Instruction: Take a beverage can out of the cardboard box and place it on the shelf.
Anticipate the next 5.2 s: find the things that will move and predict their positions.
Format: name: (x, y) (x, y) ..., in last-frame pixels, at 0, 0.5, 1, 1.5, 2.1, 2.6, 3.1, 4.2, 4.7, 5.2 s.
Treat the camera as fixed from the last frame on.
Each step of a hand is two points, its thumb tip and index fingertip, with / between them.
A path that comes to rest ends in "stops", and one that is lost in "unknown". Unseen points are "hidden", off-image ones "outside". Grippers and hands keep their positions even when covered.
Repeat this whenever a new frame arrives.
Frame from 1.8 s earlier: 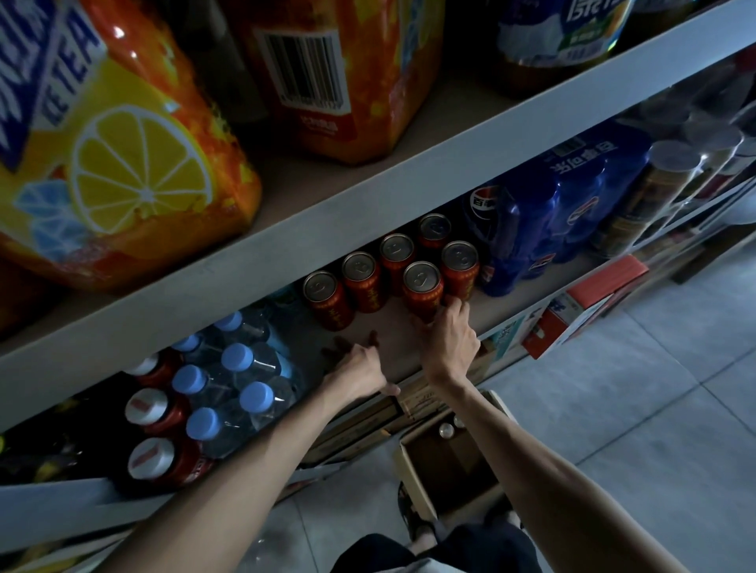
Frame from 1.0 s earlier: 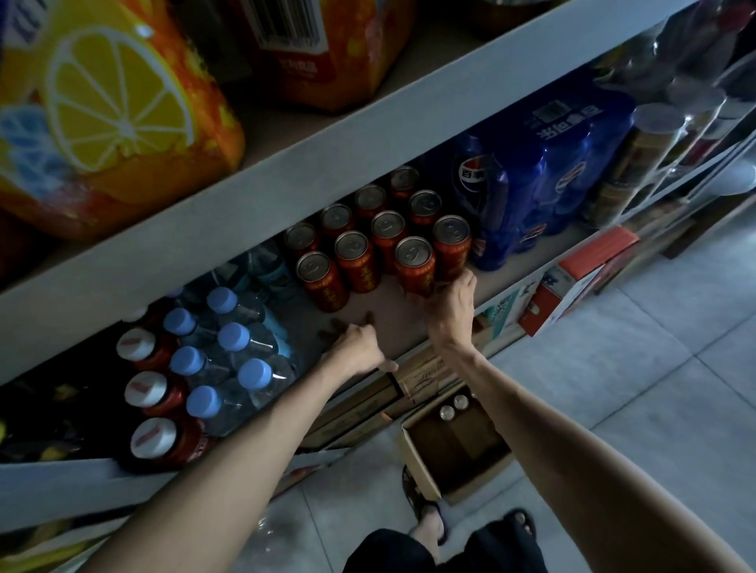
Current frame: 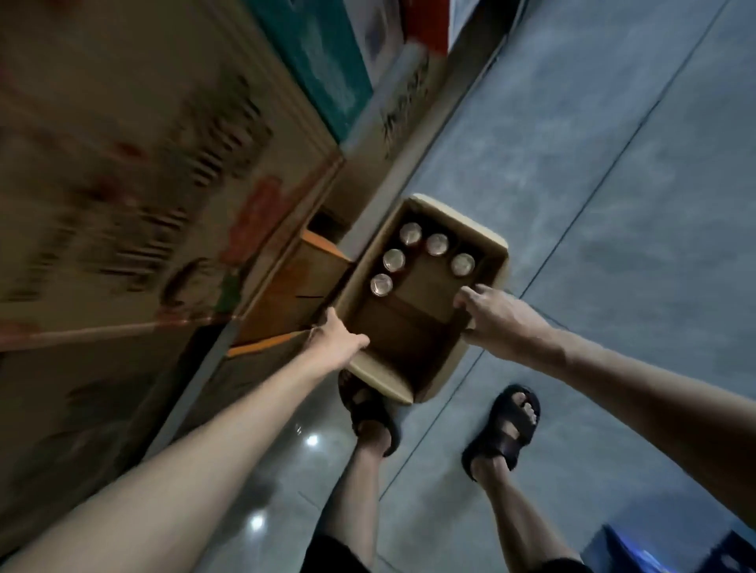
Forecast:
left hand: (366, 337)/(326, 306) (357, 346)/(330, 302) (362, 337)/(353, 285) unknown
right hand: (464, 330)/(458, 303) (382, 289)/(370, 269) (381, 318)/(387, 282) unknown

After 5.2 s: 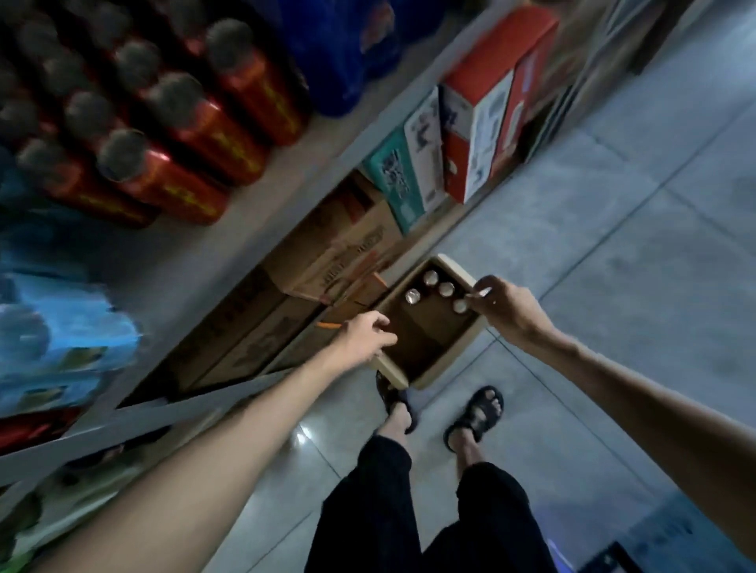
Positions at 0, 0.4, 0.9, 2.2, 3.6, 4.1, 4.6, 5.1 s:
red beverage can: (412, 297) (412, 297) (409, 296) (288, 196) (113, 229) (115, 219) (121, 220) (121, 220)
left hand: (393, 341)/(385, 326) (402, 332)/(389, 307) (392, 330)/(378, 303) (347, 261)/(290, 205) (157, 277)/(117, 246) (154, 272)/(118, 238) (227, 283)/(226, 270) (420, 306)/(413, 297)
right hand: (466, 295)/(474, 298) (442, 325)/(451, 311) (409, 297)/(411, 284) (230, 159)/(262, 127) (94, 256)/(81, 187) (101, 246)/(84, 178) (247, 212)/(231, 195) (495, 323)/(493, 317)

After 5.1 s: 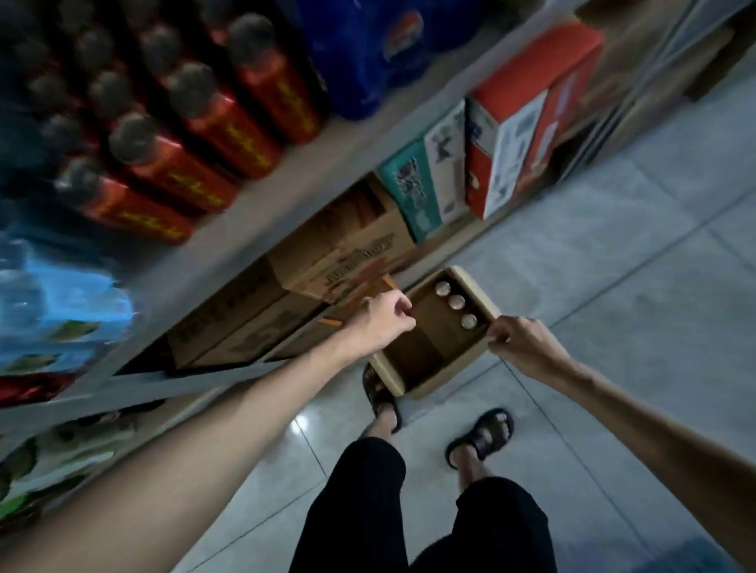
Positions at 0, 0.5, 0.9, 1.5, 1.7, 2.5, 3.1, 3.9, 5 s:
red beverage can: (469, 321) (469, 321) (469, 318) (440, 316) (440, 295) (157, 248) (156, 197) (209, 124) (213, 127)
left hand: (414, 323)/(411, 311) (413, 321)/(406, 298) (410, 323)/(401, 297) (429, 334)/(429, 303) (432, 329)/(434, 295) (228, 331)/(173, 225) (231, 267)/(196, 200) (235, 282)/(228, 269) (285, 291)/(288, 257)
right hand: (492, 349)/(492, 342) (464, 317)/(469, 314) (465, 322)/(467, 317) (444, 312)/(449, 304) (444, 292)/(445, 280) (58, 207)/(161, 163) (94, 199)/(153, 153) (217, 148)/(221, 59) (389, 217)/(387, 190)

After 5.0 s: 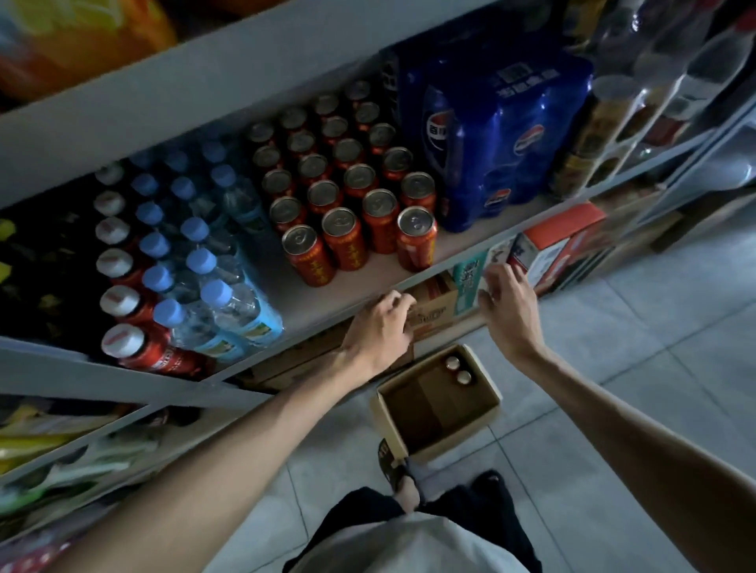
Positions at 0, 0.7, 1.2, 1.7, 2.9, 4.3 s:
red beverage can: (463, 378) (463, 378) (460, 377) (456, 389) (448, 295) (372, 258)
left hand: (412, 330)/(414, 310) (440, 392)/(434, 378) (415, 390)/(422, 367) (426, 393)/(427, 369) (463, 339)/(450, 282) (356, 329)/(340, 307)
right hand: (483, 298)/(486, 283) (501, 405)/(498, 399) (460, 381)/(466, 370) (453, 389)/(466, 387) (448, 281)/(444, 264) (375, 273)/(374, 233)

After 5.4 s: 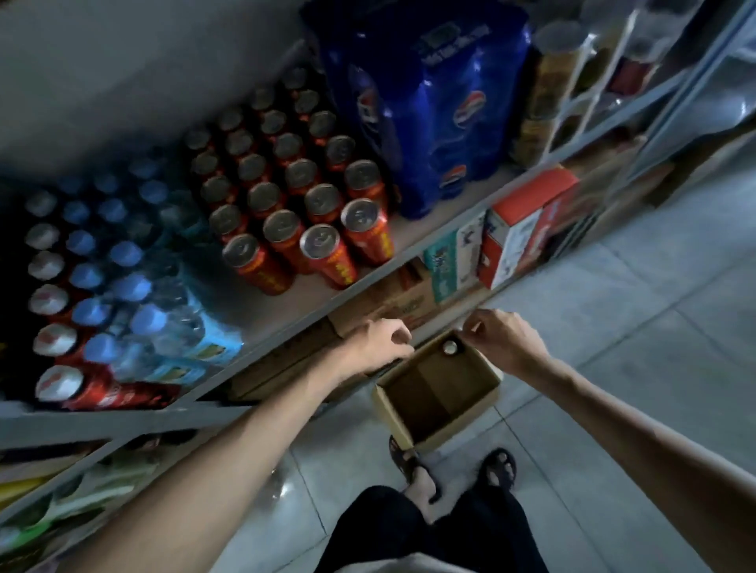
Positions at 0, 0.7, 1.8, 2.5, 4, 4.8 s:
red beverage can: (450, 347) (450, 347) (468, 356) (436, 305) (277, 284) (273, 285)
left hand: (414, 347)/(411, 340) (426, 371)/(422, 357) (460, 375)/(462, 354) (443, 362)/(443, 292) (292, 329)/(284, 310) (271, 313)/(268, 318)
right hand: (466, 336)/(469, 337) (457, 389)/(463, 373) (466, 360)/(475, 351) (449, 320)/(411, 259) (294, 292)/(254, 257) (277, 281)/(254, 248)

